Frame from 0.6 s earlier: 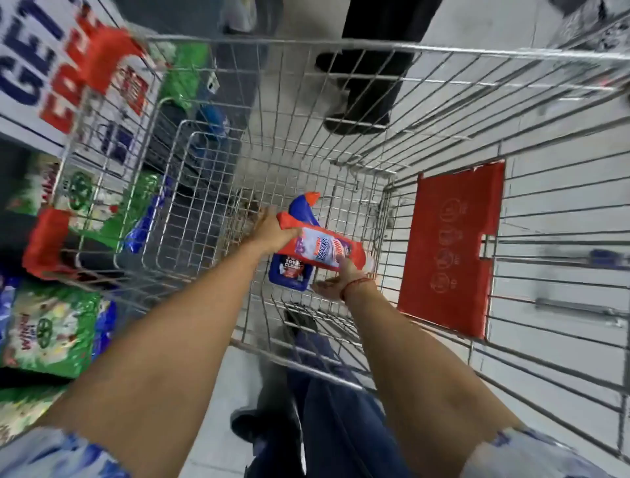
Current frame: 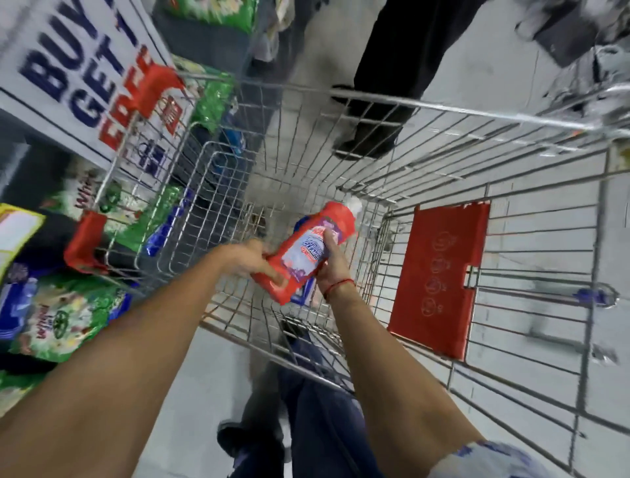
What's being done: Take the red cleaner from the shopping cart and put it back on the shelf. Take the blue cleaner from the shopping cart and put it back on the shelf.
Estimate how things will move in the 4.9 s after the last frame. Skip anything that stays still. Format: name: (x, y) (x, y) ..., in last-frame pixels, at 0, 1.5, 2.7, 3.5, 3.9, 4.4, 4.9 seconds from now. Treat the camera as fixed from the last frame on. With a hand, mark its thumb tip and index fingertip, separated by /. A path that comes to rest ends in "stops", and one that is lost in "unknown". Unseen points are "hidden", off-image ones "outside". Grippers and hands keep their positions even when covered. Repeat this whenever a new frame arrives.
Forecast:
red Harpic cleaner bottle: (307, 251) outside outside stops
blue Harpic cleaner bottle: (304, 281) (304, 281) (304, 281) (304, 281) (297, 260) (298, 234) (25, 188)

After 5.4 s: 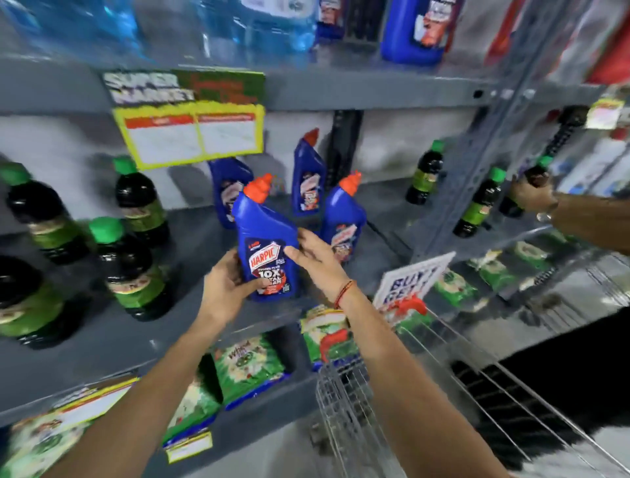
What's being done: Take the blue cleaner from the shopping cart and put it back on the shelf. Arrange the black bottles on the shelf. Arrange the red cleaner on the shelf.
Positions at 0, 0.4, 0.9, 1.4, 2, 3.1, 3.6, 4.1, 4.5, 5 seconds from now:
blue Harpic cleaner bottle: (266, 246) (249, 246) (248, 247) (248, 245) (249, 245) (258, 253) stops
blue Harpic cleaner bottle: (342, 223) (342, 223) (341, 227) (340, 227) (341, 229) (327, 228) (327, 228) hidden hidden hidden
left hand: (265, 288)/(252, 254) (249, 281)/(229, 255) (258, 294)/(240, 269) (256, 291)/(241, 275) (256, 292)/(241, 273) (68, 337)/(21, 317) (62, 340)/(18, 316) outside outside outside
right hand: (288, 253)/(286, 235) (268, 248)/(270, 230) (312, 266)/(364, 248) (312, 257)/(358, 242) (309, 263)/(355, 243) (122, 320)/(161, 281) (124, 321)/(169, 280) outside outside outside

